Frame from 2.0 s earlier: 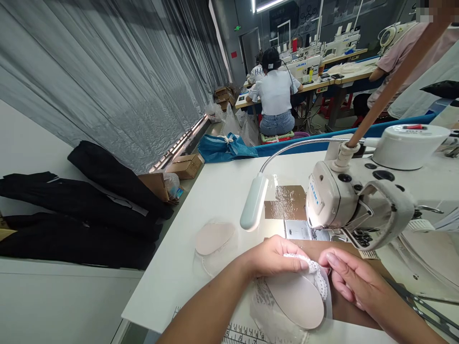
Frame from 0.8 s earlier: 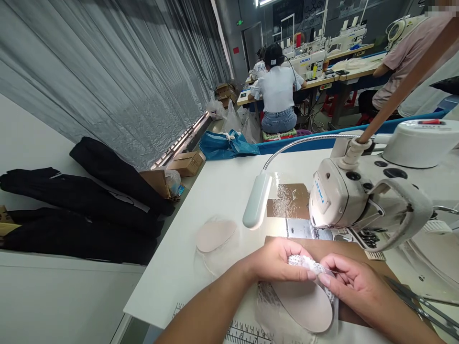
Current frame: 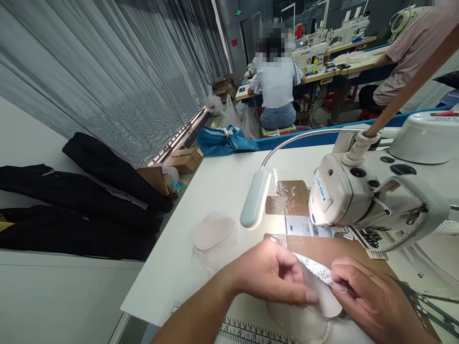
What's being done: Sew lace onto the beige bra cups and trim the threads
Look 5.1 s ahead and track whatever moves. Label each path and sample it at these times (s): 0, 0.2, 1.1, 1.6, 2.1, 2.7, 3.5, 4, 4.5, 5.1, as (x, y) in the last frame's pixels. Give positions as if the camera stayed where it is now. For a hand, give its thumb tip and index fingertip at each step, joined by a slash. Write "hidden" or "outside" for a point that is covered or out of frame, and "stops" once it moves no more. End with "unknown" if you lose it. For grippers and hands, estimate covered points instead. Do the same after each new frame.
beige bra cup with white lace: (312, 294) (308, 294) (309, 292) (310, 293) (308, 283) (300, 299) (293, 299) (291, 301) stops
black thread snips: (407, 290) (407, 290) (407, 290) (407, 290) (407, 290) (407, 290) hidden hidden (390, 305) (339, 273)
left hand: (319, 299)/(306, 292) (330, 278)/(328, 296) (327, 283)/(323, 280) (324, 283)/(321, 281) (318, 284)/(313, 241) (313, 278)/(311, 269) (309, 273)/(312, 266) (307, 273)/(311, 266) (306, 277)/(311, 271) (309, 280)/(309, 270)
right hand: (339, 278)/(339, 287) (340, 282)/(337, 288) (336, 280)/(330, 288) (340, 279)/(337, 292) (323, 262)/(322, 281) (325, 263)/(320, 281) (357, 263)/(355, 254) unknown

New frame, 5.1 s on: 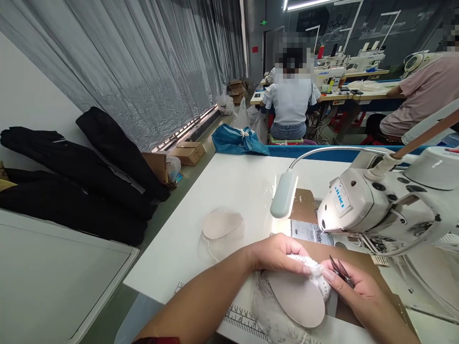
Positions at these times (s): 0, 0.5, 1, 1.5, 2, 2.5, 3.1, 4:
left hand: (316, 275)/(312, 269) (316, 273)/(312, 273) (320, 276)/(315, 275) (317, 274)/(314, 275) (313, 259)/(308, 266) (311, 249)/(302, 263) (308, 273)/(312, 266) (315, 269)/(311, 269)
right hand: (322, 266)/(323, 284) (323, 266)/(325, 284) (322, 265)/(327, 286) (322, 262)/(329, 284) (314, 275)/(318, 287) (316, 270)/(318, 282) (316, 270)/(313, 278) unknown

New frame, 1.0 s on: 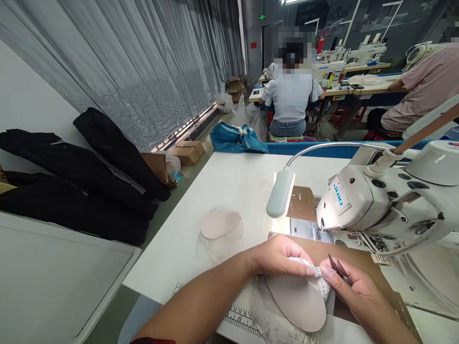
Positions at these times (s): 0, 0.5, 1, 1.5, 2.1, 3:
left hand: (318, 276)/(314, 274) (316, 274)/(314, 275) (312, 258)/(307, 265) (310, 248)/(301, 262) (307, 273)/(311, 265) (314, 268)/(310, 268)
right hand: (321, 264)/(326, 285) (321, 261)/(329, 283) (313, 274)/(317, 286) (315, 270)/(318, 281) (315, 270)/(313, 277) unknown

